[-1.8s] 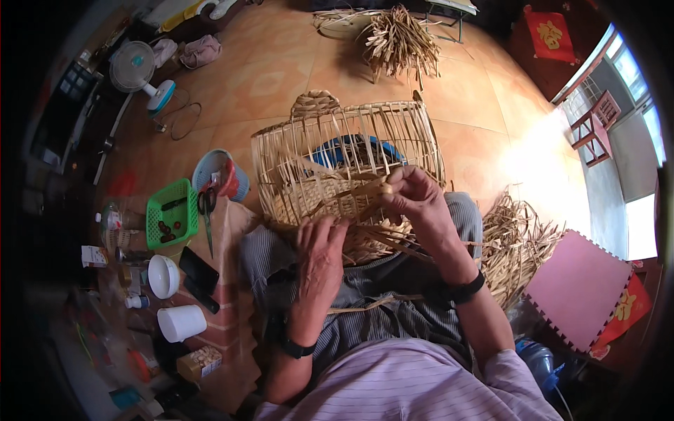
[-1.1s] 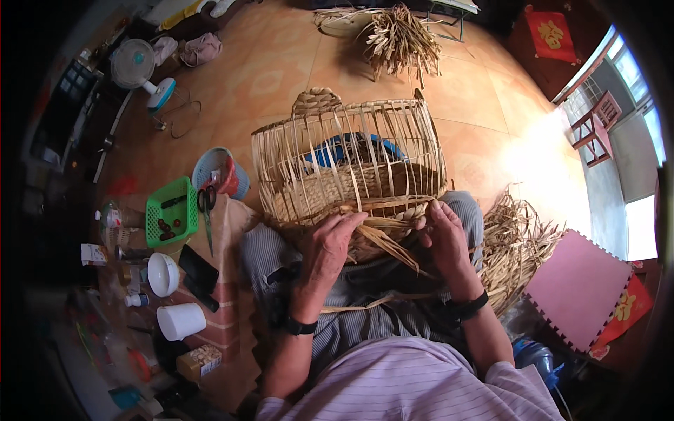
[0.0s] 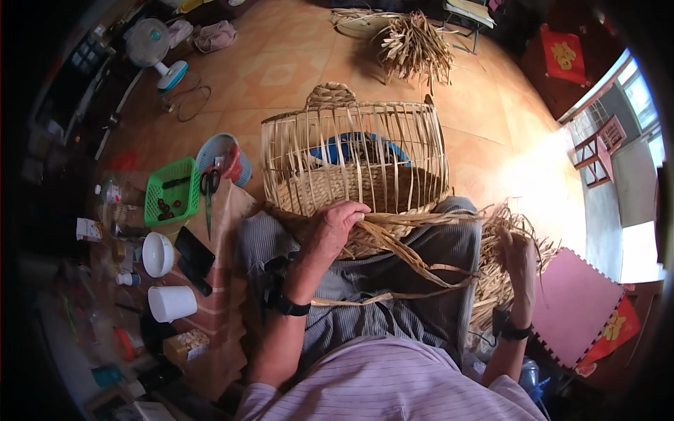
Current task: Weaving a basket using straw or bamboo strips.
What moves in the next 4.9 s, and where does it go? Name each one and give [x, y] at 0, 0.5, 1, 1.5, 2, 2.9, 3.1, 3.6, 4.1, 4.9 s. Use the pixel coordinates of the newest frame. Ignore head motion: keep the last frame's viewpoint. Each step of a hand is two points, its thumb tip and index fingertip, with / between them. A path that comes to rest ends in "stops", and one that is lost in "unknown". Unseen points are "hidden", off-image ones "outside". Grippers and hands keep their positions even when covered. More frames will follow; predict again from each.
bunch of straw weaving strands: [405, 221] [388, 228] [406, 213] [385, 196] [374, 175] [387, 210] [393, 211] [410, 223] [413, 223] [415, 221]
left hand: [360, 214]/[365, 207] [356, 216]/[361, 210] [364, 229]/[361, 213] [363, 219]/[359, 213] [371, 233]/[361, 198] [372, 241]/[367, 217] [355, 237]/[359, 215] [294, 214]/[297, 201] [364, 218]/[374, 206] [376, 229]/[374, 209]
right hand: [493, 234]/[494, 252] [372, 261]/[374, 262] [491, 217]/[460, 227] [370, 222]/[374, 211] [365, 174]/[363, 176] [389, 218]/[395, 212] [412, 200]/[409, 216] [476, 209]/[458, 222] [492, 226]/[494, 241] [465, 231]/[437, 249]

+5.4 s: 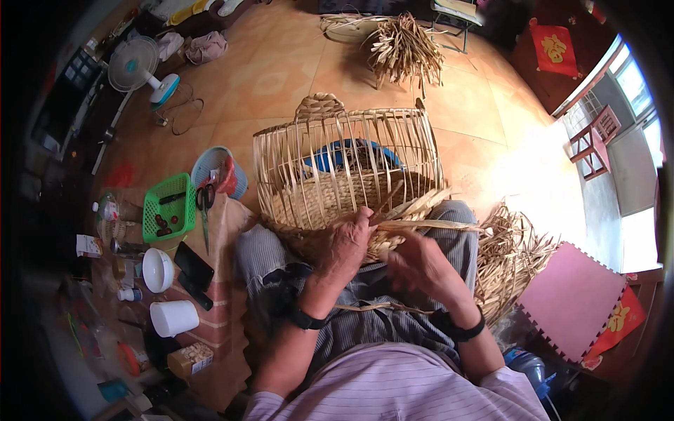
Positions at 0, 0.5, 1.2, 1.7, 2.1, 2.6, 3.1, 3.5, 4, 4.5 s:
bunch of straw weaving strands: [400, 221] [385, 184] [384, 184] [385, 206] [389, 192] [380, 200] [371, 197] [378, 207] [397, 199] [405, 236]
single straw strip: [374, 306] [374, 306] [374, 306] [374, 306] [374, 306] [374, 306] [374, 306] [374, 306] [353, 306] [375, 286]
left hand: [371, 223]/[366, 217] [376, 233]/[370, 206] [382, 248]/[372, 228] [381, 226]/[372, 225] [379, 222]/[369, 227] [352, 228]/[344, 237] [344, 221]/[335, 230] [310, 228]/[313, 216] [317, 302]/[315, 295] [321, 295]/[323, 284]
right hand: [383, 255]/[388, 252] [379, 177]/[380, 183] [380, 209]/[377, 190] [386, 222]/[391, 218] [410, 201]/[417, 195] [390, 208]/[390, 209] [385, 202]/[375, 206] [395, 216]/[390, 216] [436, 208]/[420, 214] [470, 231]/[457, 250]

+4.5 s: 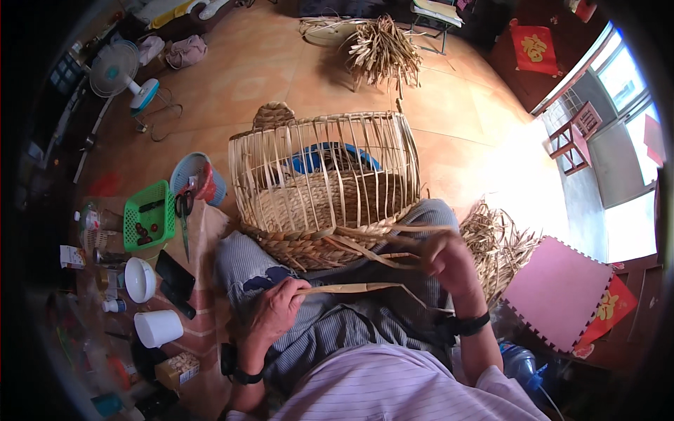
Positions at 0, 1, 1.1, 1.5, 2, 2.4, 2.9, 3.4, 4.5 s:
bunch of straw weaving strands: [384, 237] [355, 234] [354, 234] [352, 227] [362, 229] [357, 234] [356, 239] [363, 236] [376, 224]
single straw strip: [356, 287] [368, 239] [364, 239] [368, 239] [406, 255] hidden hidden hidden hidden
left hand: [303, 298]/[305, 288] [328, 235]/[325, 217] [329, 232]/[326, 216] [325, 230]/[330, 212] [323, 231]/[330, 214] [321, 237]/[330, 226] [327, 231]/[335, 212] [329, 230]/[334, 222] [339, 236]/[335, 228]
right hand: [450, 229]/[437, 249] [364, 237]/[365, 230] [366, 233]/[367, 226] [354, 226]/[356, 220] [344, 228]/[349, 222] [362, 232]/[367, 218] [375, 257]/[369, 240] [382, 252]/[390, 244] [482, 187]/[463, 192]

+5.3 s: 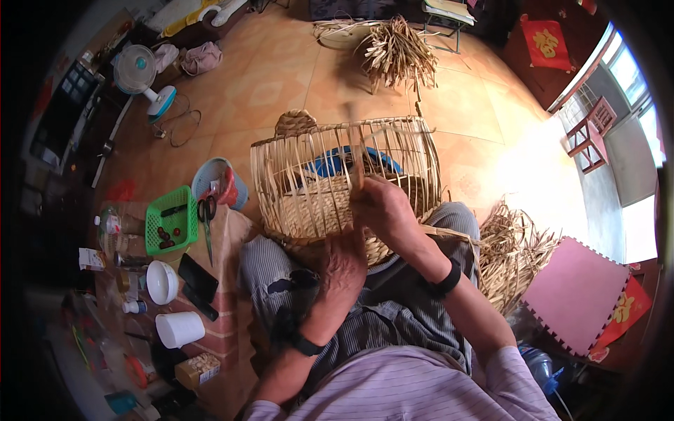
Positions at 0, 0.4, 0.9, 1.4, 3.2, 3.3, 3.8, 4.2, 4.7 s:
bunch of straw weaving strands: [360, 189] [361, 192] [369, 208] [389, 240] [405, 252] stops
left hand: [355, 249]/[355, 221] [355, 243]/[353, 229] [349, 250]/[358, 230] [338, 239]/[354, 214] [237, 254]/[233, 230] [238, 253]/[235, 229] [238, 254]/[234, 231] [242, 252]/[240, 230] [236, 255]/[234, 232]
right hand: [355, 202]/[357, 197] [362, 204]/[362, 197] [367, 226]/[373, 205] [395, 251]/[405, 247] [467, 298]/[475, 294] [467, 299]/[474, 296] [446, 289]/[448, 290] [450, 290]/[449, 292] [440, 301]/[441, 304]

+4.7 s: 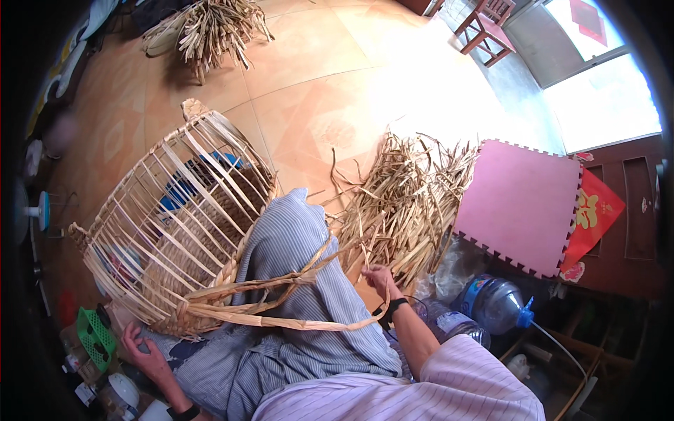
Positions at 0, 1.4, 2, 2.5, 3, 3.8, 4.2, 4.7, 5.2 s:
woven straw basket: [177, 223] [177, 223] [177, 223] [177, 223] [184, 228] [186, 226] [183, 225] [182, 224] [191, 214]
bunch of straw weaving strands: [253, 297] [253, 297] [253, 297] [253, 297] [217, 281] [234, 270] [237, 275] [221, 279] [256, 249]
long straw strip: [364, 250] [283, 306] [263, 302] [255, 312] [249, 280] [256, 259] [271, 260] [265, 255] hidden
left hand: [144, 342]/[129, 324] [264, 344]/[260, 315] [243, 335]/[237, 334] [224, 333]/[220, 330] [194, 296]/[181, 285] [188, 290]/[182, 272] [198, 296]/[194, 286] [199, 297]/[196, 282] [215, 279]/[212, 267]
right hand: [361, 269]/[363, 272] [285, 319]/[273, 305] [260, 358]/[268, 356] [235, 335]/[235, 326] [211, 294]/[213, 281] [205, 288]/[198, 278] [219, 296]/[212, 287] [229, 304]/[227, 293] [256, 275]/[248, 271]

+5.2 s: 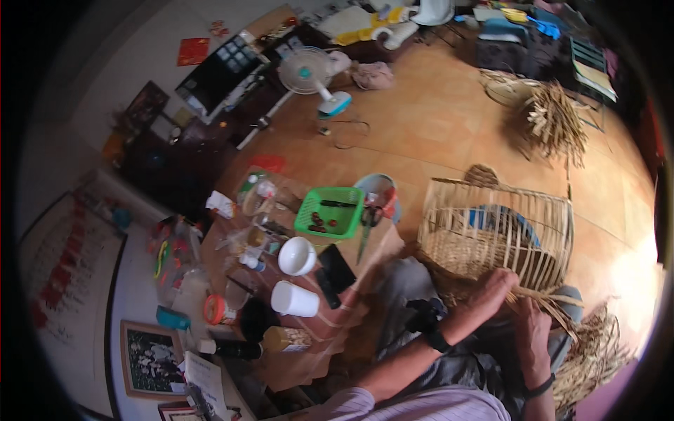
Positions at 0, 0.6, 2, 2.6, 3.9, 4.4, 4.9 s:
bunch of straw weaving strands: [532, 297] [531, 298] [528, 246] [510, 254] [521, 271] [516, 280] [511, 274]
left hand: [505, 289]/[512, 281] [504, 297]/[512, 283] [502, 291]/[505, 269] [500, 295]/[500, 289] [507, 289]/[503, 285] [507, 287]/[503, 285] [511, 285]/[498, 292]
right hand: [520, 310]/[521, 303] [514, 313]/[511, 318] [522, 253]/[520, 255] [510, 269]/[512, 261] [538, 274]/[542, 274] [512, 298]/[521, 291] [506, 297]/[518, 299]

